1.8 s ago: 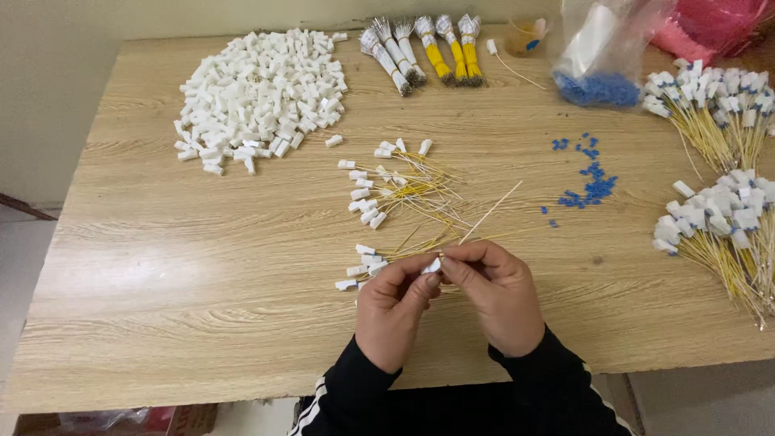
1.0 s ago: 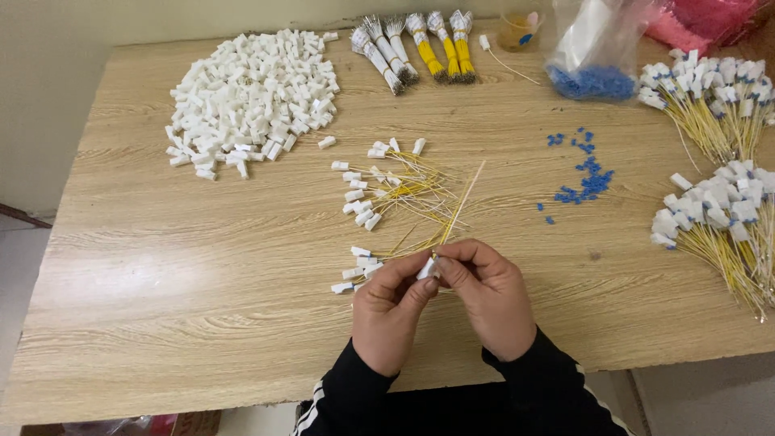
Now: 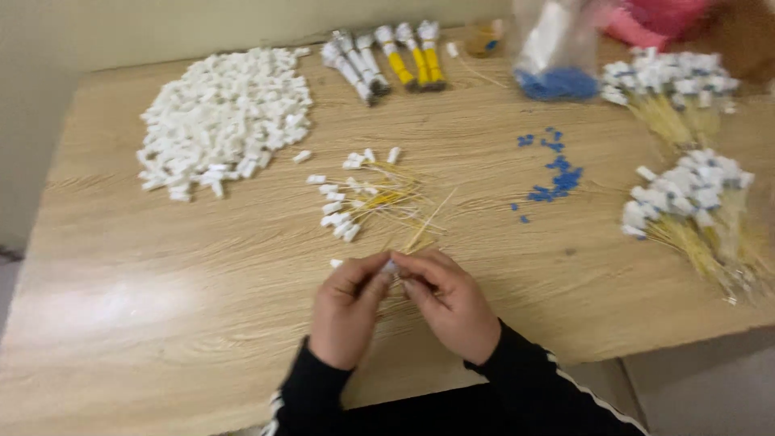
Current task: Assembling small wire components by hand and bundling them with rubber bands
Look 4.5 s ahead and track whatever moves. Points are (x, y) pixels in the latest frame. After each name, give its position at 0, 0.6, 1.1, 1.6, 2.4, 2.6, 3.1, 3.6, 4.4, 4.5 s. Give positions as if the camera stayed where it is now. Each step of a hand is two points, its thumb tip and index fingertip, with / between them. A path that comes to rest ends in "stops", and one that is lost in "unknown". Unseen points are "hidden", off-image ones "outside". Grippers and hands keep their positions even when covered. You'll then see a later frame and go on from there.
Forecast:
white connector with wires: (390, 266) (355, 285) (355, 285) (355, 285) (355, 285) (355, 285) hidden hidden hidden hidden
white connector with wires: (356, 157) (356, 157) (356, 157) (352, 157) (346, 155) (354, 178) (374, 200) (375, 201) (356, 282) (356, 282)
small blue clip: hidden hidden hidden hidden hidden (388, 169) (376, 177) (377, 187) hidden hidden
left hand: (387, 277)/(390, 259) (349, 254)/(342, 238) (335, 194)/(335, 190) (373, 175)/(364, 137) (355, 157)/(350, 149) (365, 180)/(352, 162) (384, 213)/(375, 191) (370, 208)/(373, 194) (350, 259)/(350, 244) (337, 231)/(334, 228)
right hand: (406, 280)/(391, 258) (521, 216)/(527, 214) (534, 214)/(534, 218) (566, 209)/(570, 203) (437, 180)/(435, 171) (390, 177)/(393, 166) (381, 179)/(381, 177) (385, 193)/(373, 182) (468, 209)/(467, 192) (501, 202)/(501, 192)

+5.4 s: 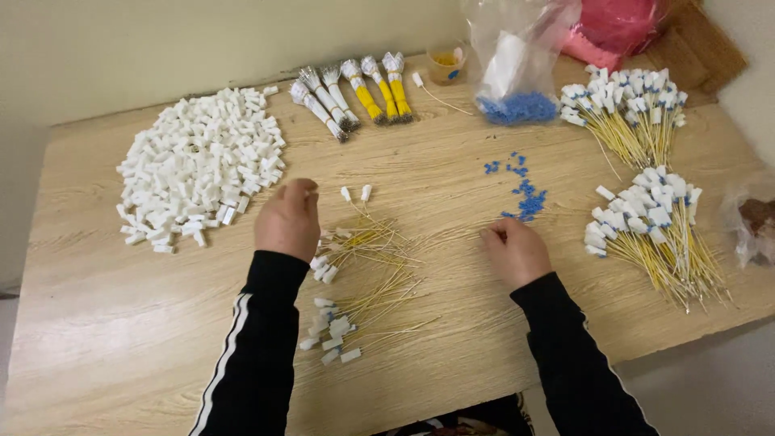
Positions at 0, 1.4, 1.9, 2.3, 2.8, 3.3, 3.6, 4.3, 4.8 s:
white connector with wires: (312, 194) (364, 271) (372, 280) (368, 276) (339, 327) (339, 327) (339, 327) hidden hidden
white connector with wires: (281, 234) (281, 234) (281, 234) (281, 234) (281, 234) (272, 233) (268, 232) (352, 274) (355, 289)
left hand: (316, 197)/(311, 187) (361, 286)/(363, 272) (372, 294)/(376, 281) (365, 287)/(371, 274) (329, 304)/(326, 292) (293, 248)/(292, 224) (278, 229)/(278, 225) (365, 278)/(359, 255) (378, 289)/(372, 266)
right hand: (483, 233)/(489, 232) (379, 288)/(375, 280) (376, 285)/(367, 276) (377, 293)/(358, 280) (504, 226)/(513, 215) (498, 219)/(499, 219) (492, 206)/(492, 209) (371, 262)/(371, 253) (373, 268)/(370, 261)

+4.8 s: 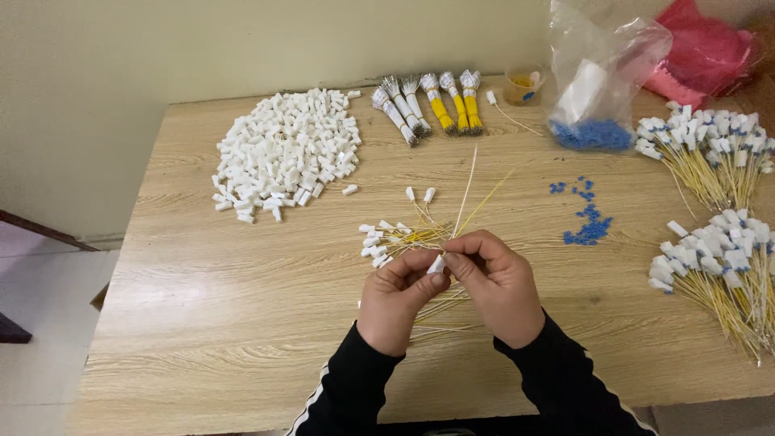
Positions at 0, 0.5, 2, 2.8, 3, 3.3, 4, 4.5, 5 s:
white connector with wires: (429, 195) (429, 195) (429, 191) (369, 213) (360, 200) (390, 223) (417, 245) (395, 284) hidden
left hand: (443, 277)/(439, 256) (434, 277)/(432, 258) (435, 198)/(429, 186) (377, 222)/(370, 207) (370, 201)/(363, 189) (385, 226)/(384, 222) (413, 252)/(409, 240) (383, 292)/(388, 283) (348, 229)/(347, 214)
right hand: (447, 254)/(445, 247) (444, 267)/(435, 252) (559, 231)/(571, 231) (441, 243)/(439, 236) (432, 245)/(429, 241) (427, 238)/(424, 232) (430, 252)/(420, 233) (504, 246)/(502, 235) (570, 236)/(575, 249)

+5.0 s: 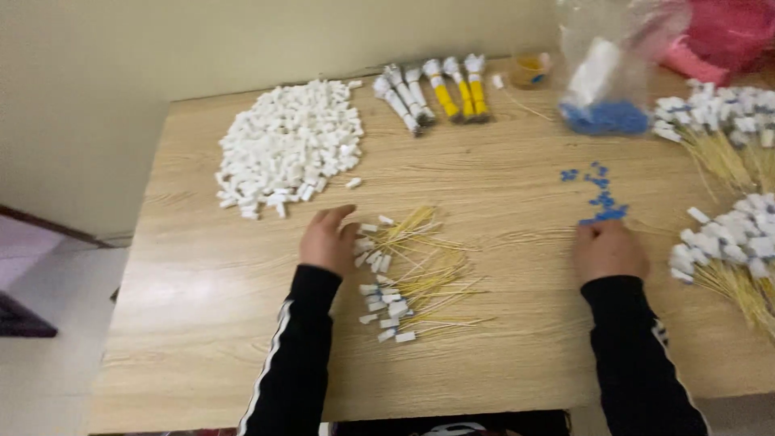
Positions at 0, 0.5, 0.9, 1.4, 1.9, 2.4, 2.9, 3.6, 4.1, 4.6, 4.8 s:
white connector with wires: hidden (350, 232) (349, 225) (384, 220) (437, 246) (448, 260) (445, 262) (443, 259) (409, 283) hidden hidden
small blue clip: hidden hidden hidden (469, 245) (465, 255) (457, 255) (454, 253) (449, 253) (413, 281) hidden hidden
left hand: (354, 224)/(353, 208) (359, 252)/(350, 225) (348, 231)/(349, 219) (390, 227)/(385, 211) (429, 251)/(431, 239) (448, 271)/(444, 249) (447, 276)/(444, 256) (440, 270)/(441, 252) (407, 290)/(409, 280) (369, 248)/(367, 235) (380, 220)/(381, 204)
right hand: (586, 226)/(590, 239) (546, 223)/(552, 220) (490, 241)/(487, 233) (479, 244)/(466, 237) (464, 264)/(465, 250) (459, 260)/(458, 251) (460, 259)/(458, 252) (452, 269)/(446, 256) (473, 257)/(468, 247) (566, 225)/(572, 221) (573, 226)/(577, 222)

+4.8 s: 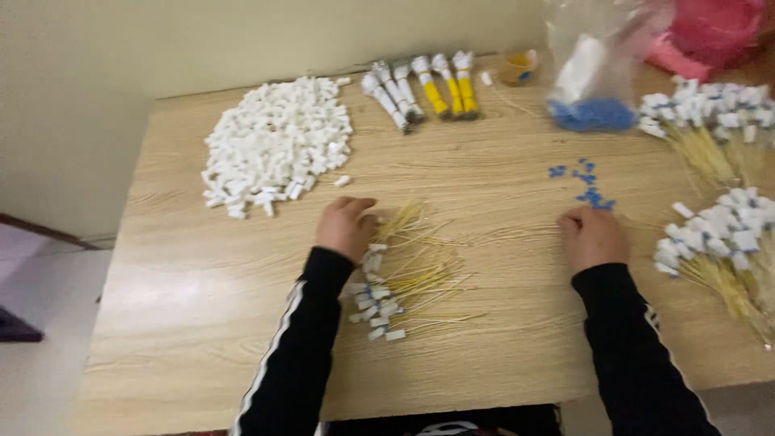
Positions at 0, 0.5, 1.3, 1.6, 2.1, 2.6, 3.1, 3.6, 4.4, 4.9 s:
white connector with wires: (376, 219) (374, 223) (417, 228) (418, 238) (428, 245) (428, 252) (423, 253) (402, 245) hidden hidden
small blue clip: hidden hidden (440, 232) (450, 238) (445, 243) (432, 247) (425, 247) hidden hidden hidden
left hand: (372, 215)/(373, 200) (373, 226)/(379, 219) (411, 236)/(414, 219) (416, 243)/(419, 228) (433, 252)/(431, 238) (433, 259)/(433, 243) (421, 254)/(423, 245) (403, 248)/(405, 237) (396, 251)/(390, 239) (375, 230)/(375, 222)
right hand: (565, 220)/(569, 217) (530, 214)/(537, 205) (440, 237)/(434, 223) (453, 240)/(443, 231) (444, 253)/(446, 240) (440, 251)/(433, 241) (437, 256)/(425, 241) (418, 260)/(404, 237) (580, 236)/(584, 223) (566, 222)/(573, 221)

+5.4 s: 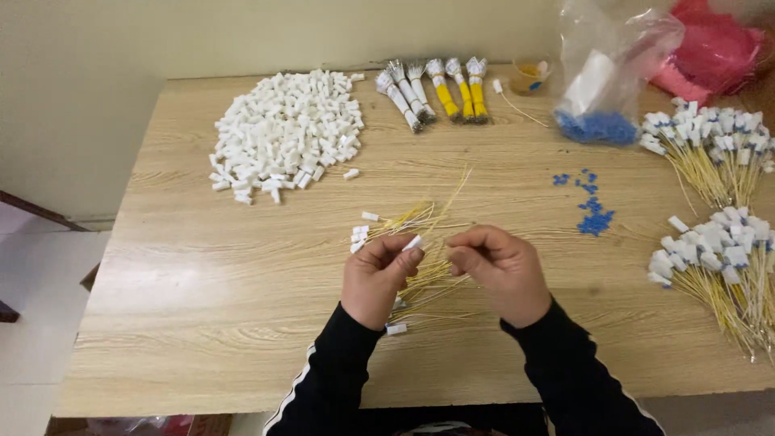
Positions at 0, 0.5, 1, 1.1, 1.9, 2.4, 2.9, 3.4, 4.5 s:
white connector with wires: (412, 245) (428, 259) (435, 259) (432, 256) (432, 250) (417, 275) (400, 289) (400, 289) hidden
white connector with wires: hidden hidden hidden hidden hidden (384, 253) (384, 253) (381, 235) (401, 221)
small blue clip: hidden (442, 260) (443, 250) (440, 249) (436, 246) (420, 271) (406, 283) hidden hidden
left hand: (420, 253)/(412, 238) (445, 271)/(435, 250) (445, 270)/(436, 249) (436, 267)/(433, 251) (431, 258)/(430, 246) (426, 281)/(422, 272) (387, 262)/(380, 249) (384, 244)/(374, 229) (406, 229)/(403, 213)
right hand: (453, 254)/(454, 245) (446, 254)/(443, 248) (452, 251)/(446, 243) (453, 249)/(443, 243) (446, 256)/(437, 237) (423, 284)/(417, 265) (451, 276)/(446, 259) (598, 251)/(599, 244) (461, 246)/(467, 228)

